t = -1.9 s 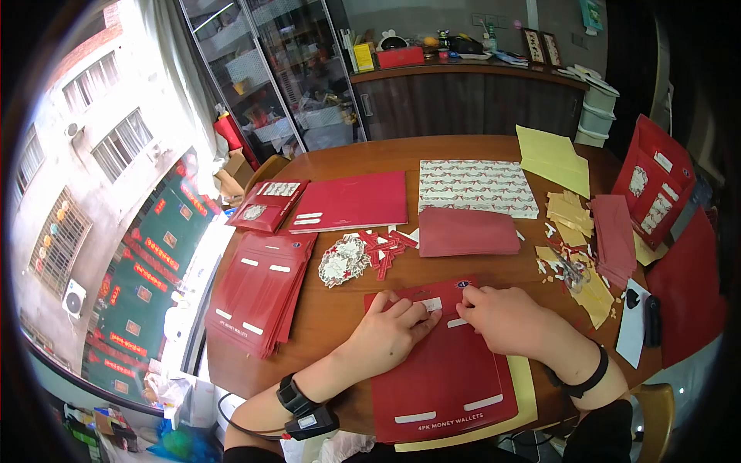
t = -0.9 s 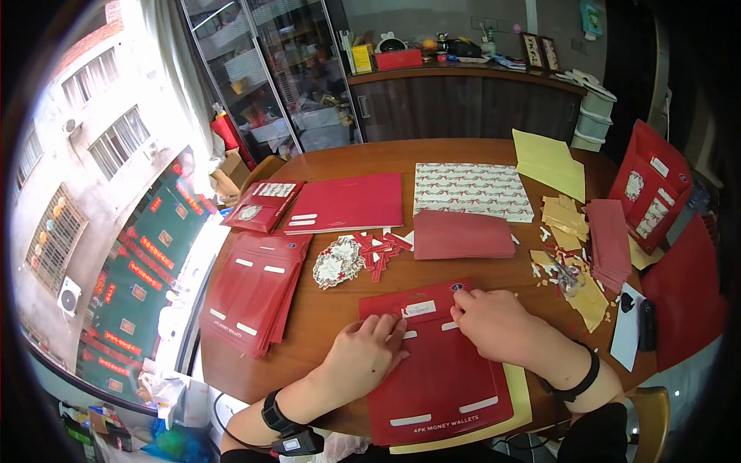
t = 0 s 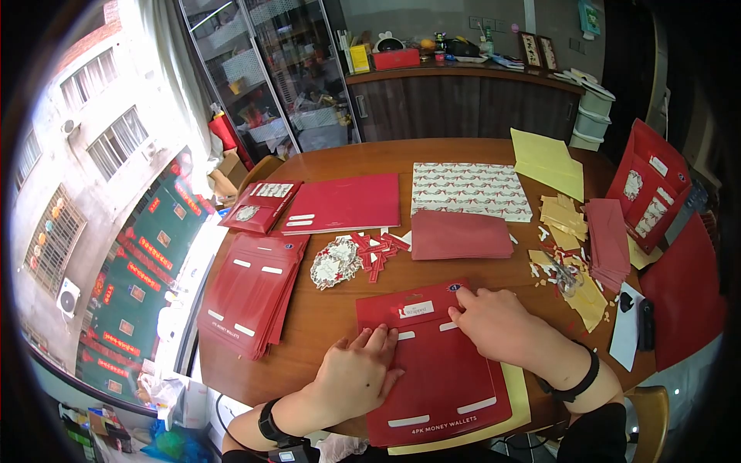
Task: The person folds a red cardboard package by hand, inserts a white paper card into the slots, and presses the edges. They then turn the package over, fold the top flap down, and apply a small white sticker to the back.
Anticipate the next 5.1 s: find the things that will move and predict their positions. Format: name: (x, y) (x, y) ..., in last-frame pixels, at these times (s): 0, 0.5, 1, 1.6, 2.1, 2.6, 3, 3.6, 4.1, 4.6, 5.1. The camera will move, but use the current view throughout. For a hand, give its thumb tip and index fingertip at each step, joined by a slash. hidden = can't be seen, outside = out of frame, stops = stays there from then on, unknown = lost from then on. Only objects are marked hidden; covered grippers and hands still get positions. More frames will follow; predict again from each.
red cardboard money wallet package: (431, 363) (432, 364) (432, 363) (434, 360) (447, 355) (449, 340) (427, 360) (430, 358) (428, 355) stops
left hand: (398, 371)/(392, 331) (385, 355)/(387, 335) (387, 334)/(384, 322) (385, 316)/(377, 310) (393, 328)/(389, 319) (385, 334)/(375, 329) (399, 353)/(400, 313) (399, 361)/(400, 311) (396, 357)/(395, 303) (395, 354)/(393, 292) (394, 354)/(406, 300)
right hand: (479, 328)/(457, 311) (477, 325)/(456, 310) (470, 321)/(456, 311) (470, 289)/(467, 282) (462, 274)/(458, 256) (477, 294)/(482, 273) (462, 299)/(447, 271) (460, 295)/(456, 285) (455, 286)/(450, 286) (457, 312)/(449, 272) (465, 331)/(445, 312)

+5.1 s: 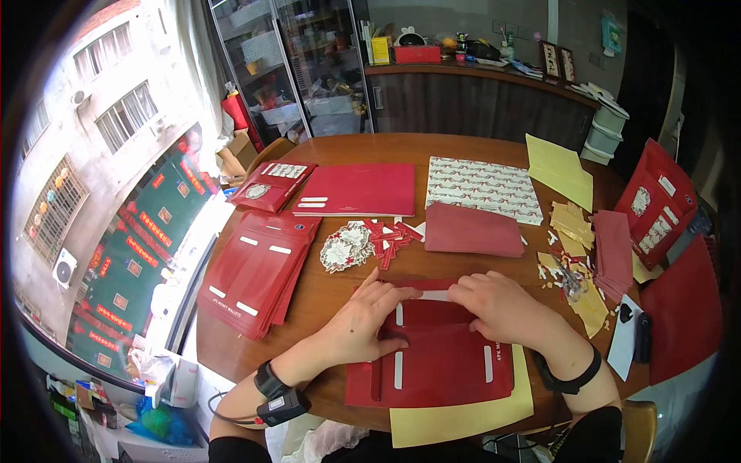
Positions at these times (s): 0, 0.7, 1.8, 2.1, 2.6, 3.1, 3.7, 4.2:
left hand: (402, 343)/(419, 289) (384, 350)/(420, 343) (381, 347)/(418, 347) (375, 349)/(415, 347) (404, 361)/(417, 339) (415, 361)/(421, 338) (413, 334)/(420, 321) (413, 331)/(417, 320)
right hand: (473, 326)/(456, 304) (474, 363)/(464, 341) (506, 323)/(481, 331) (510, 326)/(490, 332) (472, 364)/(465, 337) (461, 356)/(458, 330) (456, 329)/(457, 323) (454, 328)/(456, 319)

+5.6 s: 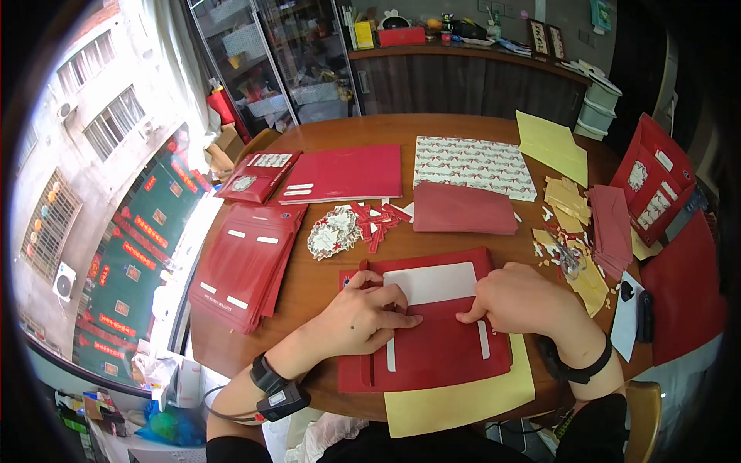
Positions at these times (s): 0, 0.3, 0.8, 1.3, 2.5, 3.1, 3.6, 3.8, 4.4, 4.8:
left hand: (392, 326)/(415, 326) (386, 329)/(416, 325) (408, 307)/(417, 279) (411, 327)/(410, 313) (422, 318)/(424, 303) (420, 318)/(427, 296) (419, 316)/(425, 293) (419, 309)/(427, 284) (419, 313)/(429, 298) (419, 309)/(426, 294)
right hand: (498, 313)/(469, 319) (510, 306)/(488, 311) (457, 315)/(445, 284) (453, 320)/(453, 306) (455, 315)/(444, 299) (455, 315)/(444, 293) (453, 314)/(448, 289) (456, 312)/(452, 285) (453, 306)/(450, 291) (453, 298)/(459, 294)

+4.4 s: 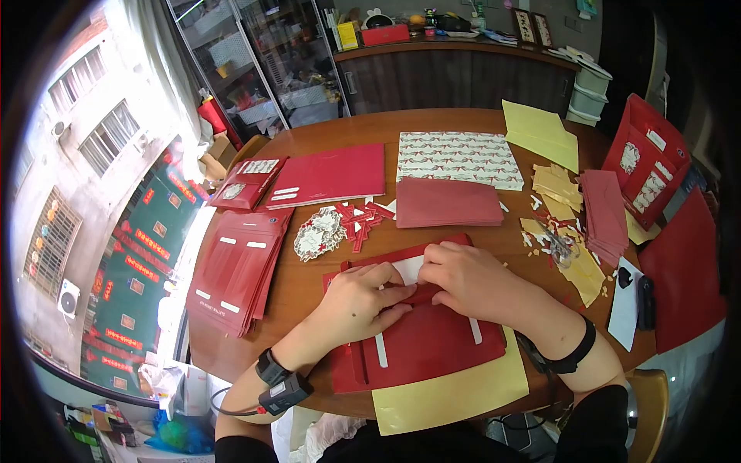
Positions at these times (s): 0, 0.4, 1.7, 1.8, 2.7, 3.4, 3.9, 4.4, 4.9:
red cardboard money wallet package: (418, 315) (416, 315) (414, 310) (414, 309) (373, 223) (391, 320) (398, 312) (406, 321) (415, 323)
left hand: (403, 310)/(411, 294) (403, 306)/(408, 290) (403, 299)/(398, 284) (403, 298)/(397, 284) (336, 231)/(316, 220) (347, 250)/(345, 209) (361, 261)/(361, 243) (373, 322)/(368, 262) (382, 330)/(382, 272)
right hand: (437, 301)/(432, 286) (437, 293)/(442, 289) (434, 282)/(440, 278) (435, 280)/(440, 277) (418, 254)/(445, 184) (437, 286)/(407, 245) (430, 271)/(434, 250) (433, 256)/(431, 250) (432, 258)/(428, 248)

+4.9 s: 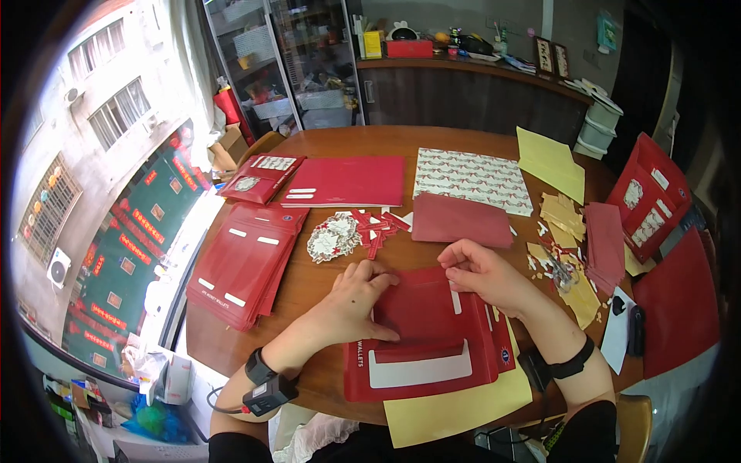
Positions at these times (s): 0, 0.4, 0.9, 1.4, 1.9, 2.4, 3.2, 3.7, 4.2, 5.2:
left hand: (390, 337)/(396, 281) (393, 337)/(399, 280) (394, 336)/(403, 283) (399, 329)/(413, 295) (370, 337)/(411, 330) (359, 338)/(411, 330) (350, 331)/(406, 331) (357, 328)/(405, 329) (382, 326)/(405, 329) (404, 328)/(408, 318)
right hand: (446, 272)/(443, 262) (444, 282)/(442, 264) (446, 318)/(430, 264) (454, 317)/(444, 302) (474, 327)/(454, 327) (460, 318)/(419, 319) (484, 314)/(469, 316) (463, 316)/(455, 323) (458, 318)/(456, 318) (439, 323)/(439, 319)

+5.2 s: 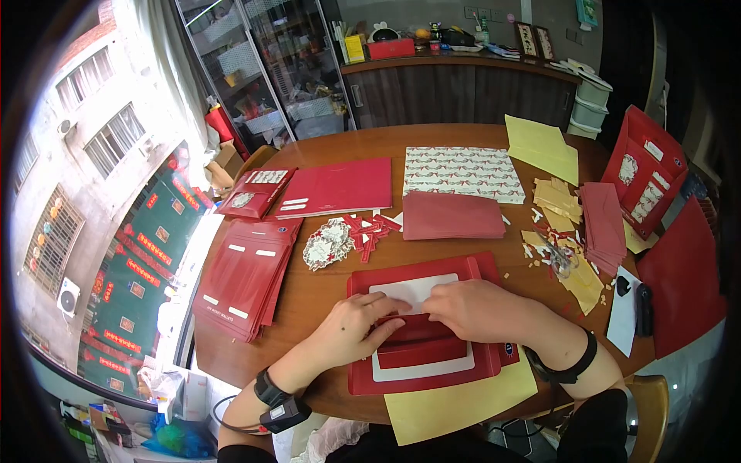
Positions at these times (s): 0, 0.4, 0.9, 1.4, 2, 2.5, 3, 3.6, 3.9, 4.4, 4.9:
left hand: (399, 327)/(403, 317) (401, 328)/(409, 311) (402, 330)/(408, 314) (394, 322)/(400, 312) (369, 326)/(399, 325) (373, 326)/(394, 323) (376, 330)/(392, 323) (384, 331)/(396, 324) (394, 317)/(402, 280) (395, 317)/(391, 293) (398, 315)/(393, 280)
right hand: (434, 320)/(434, 316) (433, 320)/(430, 312) (433, 320)/(429, 309) (439, 316)/(421, 323) (460, 320)/(421, 324) (474, 317)/(437, 324) (480, 311)/(452, 324) (465, 312)/(451, 319) (437, 308)/(428, 287) (436, 309)/(431, 294) (433, 309)/(422, 290)

